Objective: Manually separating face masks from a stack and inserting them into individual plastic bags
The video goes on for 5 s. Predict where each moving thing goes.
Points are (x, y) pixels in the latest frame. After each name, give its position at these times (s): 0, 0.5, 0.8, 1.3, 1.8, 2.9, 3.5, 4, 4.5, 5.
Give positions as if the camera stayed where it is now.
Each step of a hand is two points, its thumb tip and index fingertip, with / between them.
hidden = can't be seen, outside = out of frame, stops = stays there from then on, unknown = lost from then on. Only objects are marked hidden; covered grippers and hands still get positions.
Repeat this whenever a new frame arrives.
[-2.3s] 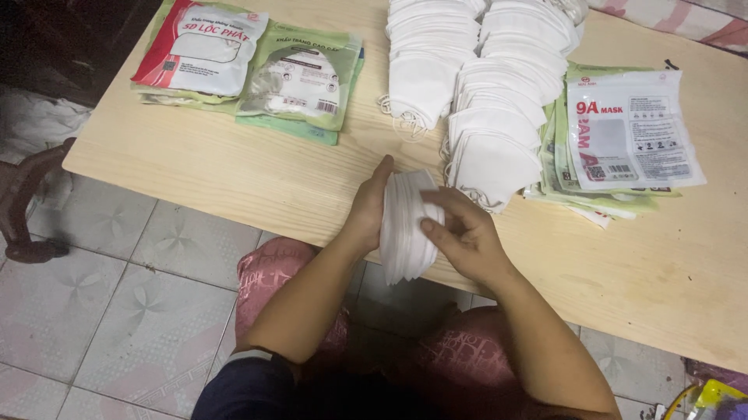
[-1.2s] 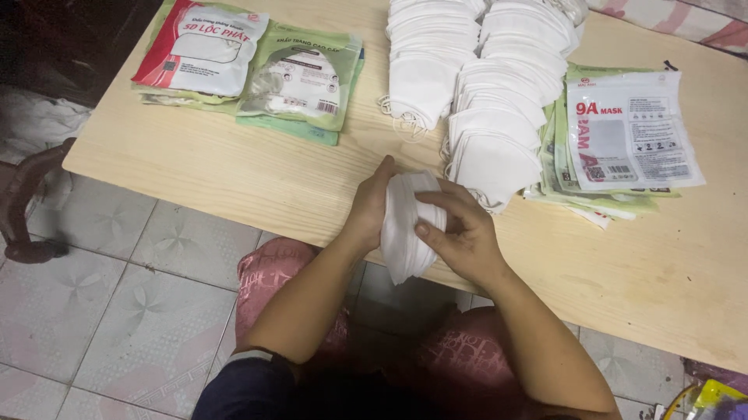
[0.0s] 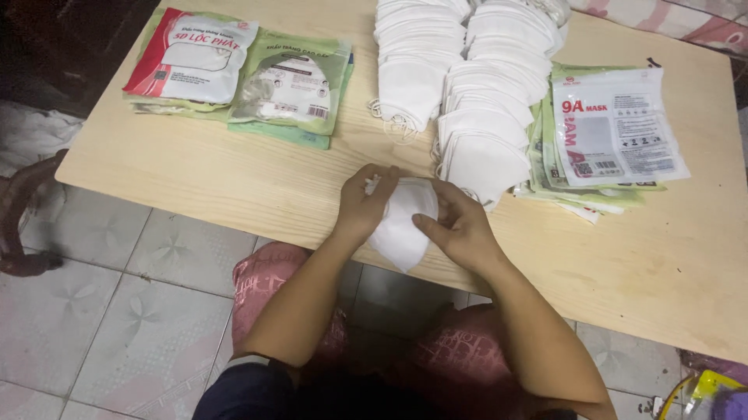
bundle of white face masks: (401, 222) (332, 204) (335, 204) (330, 203) (325, 201) (494, 170) (490, 171) (438, 190) (433, 188) (414, 267)
white 9A MASK plastic bag: (616, 126) (622, 125) (618, 126) (607, 141) (380, 216) (354, 215) (355, 202) (357, 209) (349, 200) (363, 202)
left hand: (401, 166)/(402, 173) (355, 133)/(369, 143) (339, 132)/(353, 139) (316, 137)/(332, 140) (311, 139)/(329, 144) (415, 215)/(395, 199) (396, 217)/(393, 207) (404, 214)/(397, 191) (385, 197)/(382, 185) (403, 216)/(404, 199)
right hand: (416, 219)/(422, 179) (604, 189)/(596, 164) (599, 196)/(583, 178) (606, 176)/(594, 164) (399, 161)/(390, 160) (505, 192)/(516, 156) (504, 194)/(514, 156) (447, 210)/(448, 178) (458, 211)/(450, 194) (427, 257)/(405, 237)

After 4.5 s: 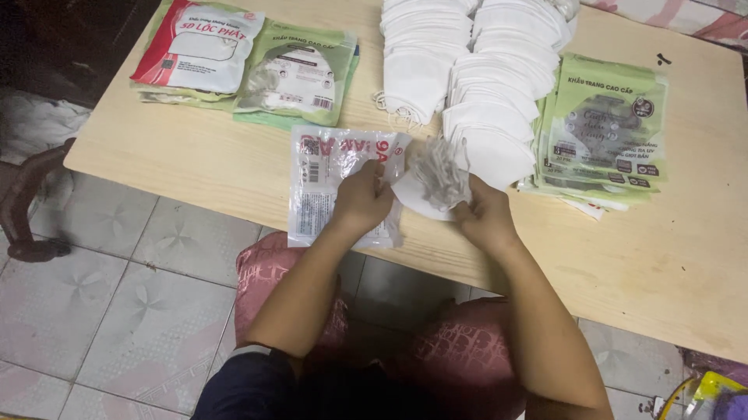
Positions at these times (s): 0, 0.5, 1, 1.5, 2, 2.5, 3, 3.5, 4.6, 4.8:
bundle of white face masks: (432, 178) (411, 255) (390, 285) (446, 203) (418, 201) (383, 203) (382, 224) (394, 249) (408, 218) (422, 209)
white 9A MASK plastic bag: (347, 187) (360, 189) (376, 191) (357, 185) (352, 195) (381, 211) (399, 236) (415, 241) (434, 207) (448, 196)
left hand: (384, 186)/(383, 176) (402, 205)/(403, 189) (378, 187)/(381, 173) (372, 191)/(374, 170) (391, 192)/(381, 154) (434, 227)/(445, 185) (460, 246)/(461, 211) (414, 210)/(415, 205) (386, 171)/(387, 168) (399, 183)/(400, 179)
right hand: (457, 202)/(449, 184) (424, 245)/(403, 225) (409, 272)/(391, 265) (467, 207)/(463, 180) (425, 216)/(425, 207) (413, 225)/(408, 217) (426, 226)/(421, 216) (435, 232)/(430, 218) (469, 186)/(476, 165) (489, 177)/(496, 158)

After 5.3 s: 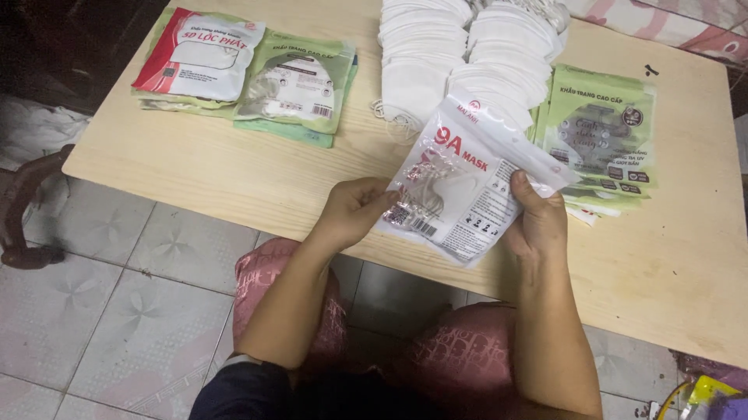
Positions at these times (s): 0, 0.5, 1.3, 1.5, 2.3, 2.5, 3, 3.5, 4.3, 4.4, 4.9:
bundle of white face masks: (442, 196) (402, 237) hidden hidden hidden hidden hidden hidden hidden hidden hidden
white 9A MASK plastic bag: (467, 183) (424, 222) (423, 157) (430, 162) (404, 184) (432, 159) (371, 104) (295, 80) (293, 73) stops
left hand: (397, 196)/(397, 195) (398, 194)/(394, 195) (457, 237)/(447, 199) (423, 217)/(427, 205) (357, 163)/(367, 167) (390, 204)/(387, 170) (345, 182)/(318, 158) (321, 178)/(292, 152) (349, 177)/(331, 152) (362, 174)/(347, 150) (409, 149)/(409, 127)
right hand: (512, 165)/(518, 153) (456, 197)/(463, 179) (408, 222)/(417, 197) (454, 188)/(458, 170) (437, 212)/(442, 198) (453, 193)/(459, 182) (401, 139)/(410, 127) (322, 91)/(334, 88) (390, 139)/(393, 120) (431, 148)/(436, 132) (477, 165)/(498, 127)

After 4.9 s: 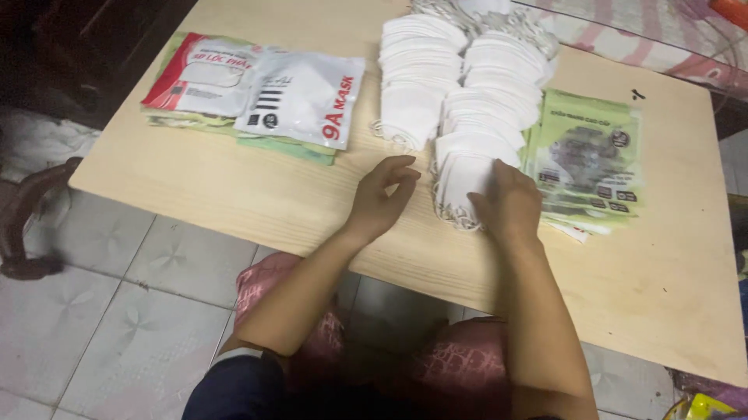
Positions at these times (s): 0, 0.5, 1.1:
single white face mask: (470, 187) (466, 198) (436, 221)
left hand: (412, 181)/(413, 160) (410, 180)/(407, 169) (414, 197)/(425, 197)
right hand: (475, 197)/(497, 162) (481, 188)/(481, 186) (481, 193)/(491, 175)

